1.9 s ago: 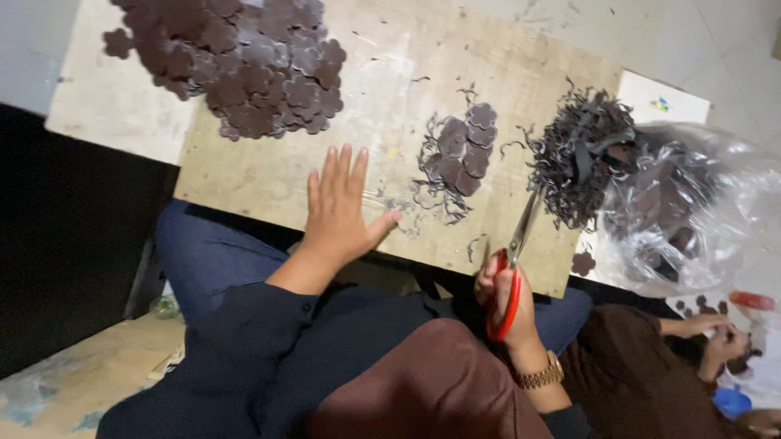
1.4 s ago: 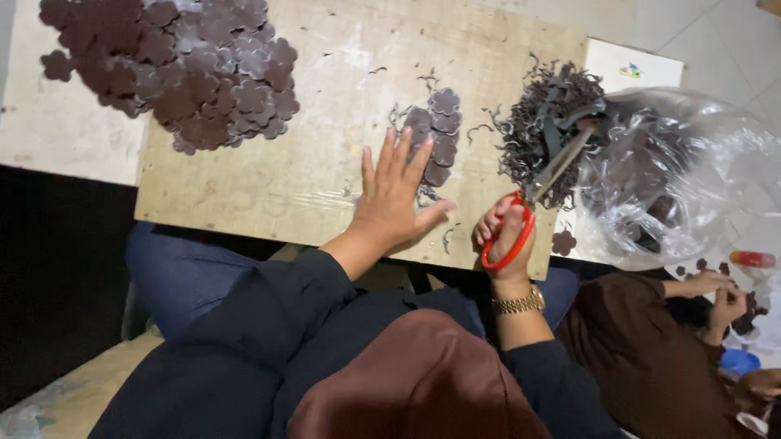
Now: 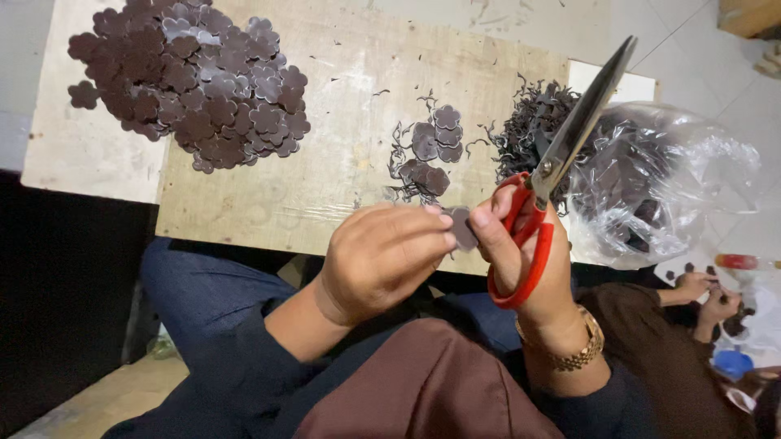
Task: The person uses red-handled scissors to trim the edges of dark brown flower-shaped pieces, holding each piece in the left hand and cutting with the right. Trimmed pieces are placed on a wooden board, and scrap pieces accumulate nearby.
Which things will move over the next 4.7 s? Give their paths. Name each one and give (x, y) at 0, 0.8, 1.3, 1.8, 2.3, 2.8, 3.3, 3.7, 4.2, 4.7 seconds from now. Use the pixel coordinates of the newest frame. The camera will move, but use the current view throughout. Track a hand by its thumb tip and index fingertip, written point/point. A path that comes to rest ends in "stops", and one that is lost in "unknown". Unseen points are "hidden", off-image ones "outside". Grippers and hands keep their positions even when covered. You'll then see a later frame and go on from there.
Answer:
red-handled scissors: (545, 174) (551, 198) (489, 242) (468, 245) (466, 246) (464, 245) (461, 245) (457, 246) stops
dark brown flower-shaped piece: (460, 228) (449, 218) (452, 177) (444, 187) (449, 193) (452, 192) (448, 192) (442, 193) stops
left hand: (444, 248)/(449, 239) (440, 226)/(439, 218) (444, 187)/(443, 174) (441, 198)/(432, 193) (448, 204)/(431, 208) (451, 204)/(432, 209) (445, 204)/(430, 203) (441, 204)/(427, 206) (442, 211)/(425, 212) (441, 210)/(421, 213)
right hand: (477, 215)/(498, 211) (483, 231)/(501, 226) (468, 288)/(455, 246) (476, 294)/(439, 244) (484, 305)/(432, 257) (480, 289)/(431, 272) (481, 288)/(437, 282) (478, 282)/(444, 290) (482, 293)/(433, 287) (483, 287)/(442, 293)

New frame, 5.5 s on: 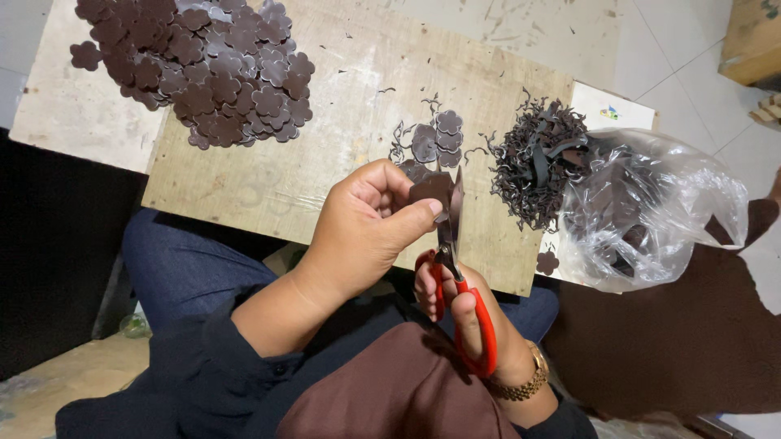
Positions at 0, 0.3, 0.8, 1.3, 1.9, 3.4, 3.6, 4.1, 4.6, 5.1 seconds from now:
dark brown flower-shaped piece: (432, 195) (428, 199) (428, 202) (435, 214) (444, 222) (448, 217) (442, 214) (430, 210) (421, 205) (422, 201)
left hand: (434, 207)/(417, 206) (429, 208)/(413, 208) (430, 214)/(416, 209) (439, 224)/(433, 220) (447, 230)/(440, 232) (447, 216)/(444, 216) (440, 212)/(442, 211) (432, 206)/(432, 211) (425, 199)/(423, 201) (432, 203)/(428, 206)
right hand: (472, 298)/(429, 296) (466, 303)/(429, 300) (459, 307)/(420, 292) (467, 307)/(416, 289) (478, 309)/(421, 281) (467, 278)/(432, 286) (467, 280)/(434, 292) (461, 283)/(434, 294) (452, 286)/(434, 298) (456, 283)/(426, 292)

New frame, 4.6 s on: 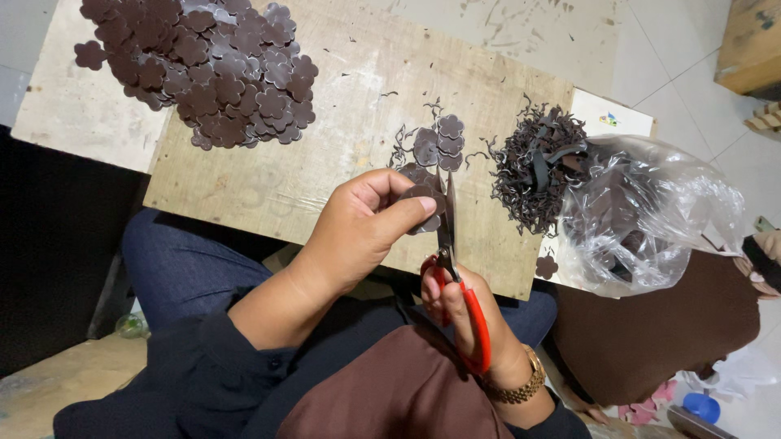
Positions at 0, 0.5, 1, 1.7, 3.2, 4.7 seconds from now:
dark brown flower-shaped piece: (422, 209) (423, 204) (417, 204) (416, 203) (421, 199) (432, 221)
left hand: (427, 202)/(425, 205) (434, 206)/(429, 209) (429, 201)/(426, 206) (425, 212)/(420, 189) (421, 206)/(407, 179) (435, 227)/(433, 222)
right hand: (452, 289)/(434, 301) (456, 286)/(426, 295) (454, 286)/(432, 300) (453, 283)/(428, 300) (449, 287)/(426, 301) (465, 302)/(418, 294)

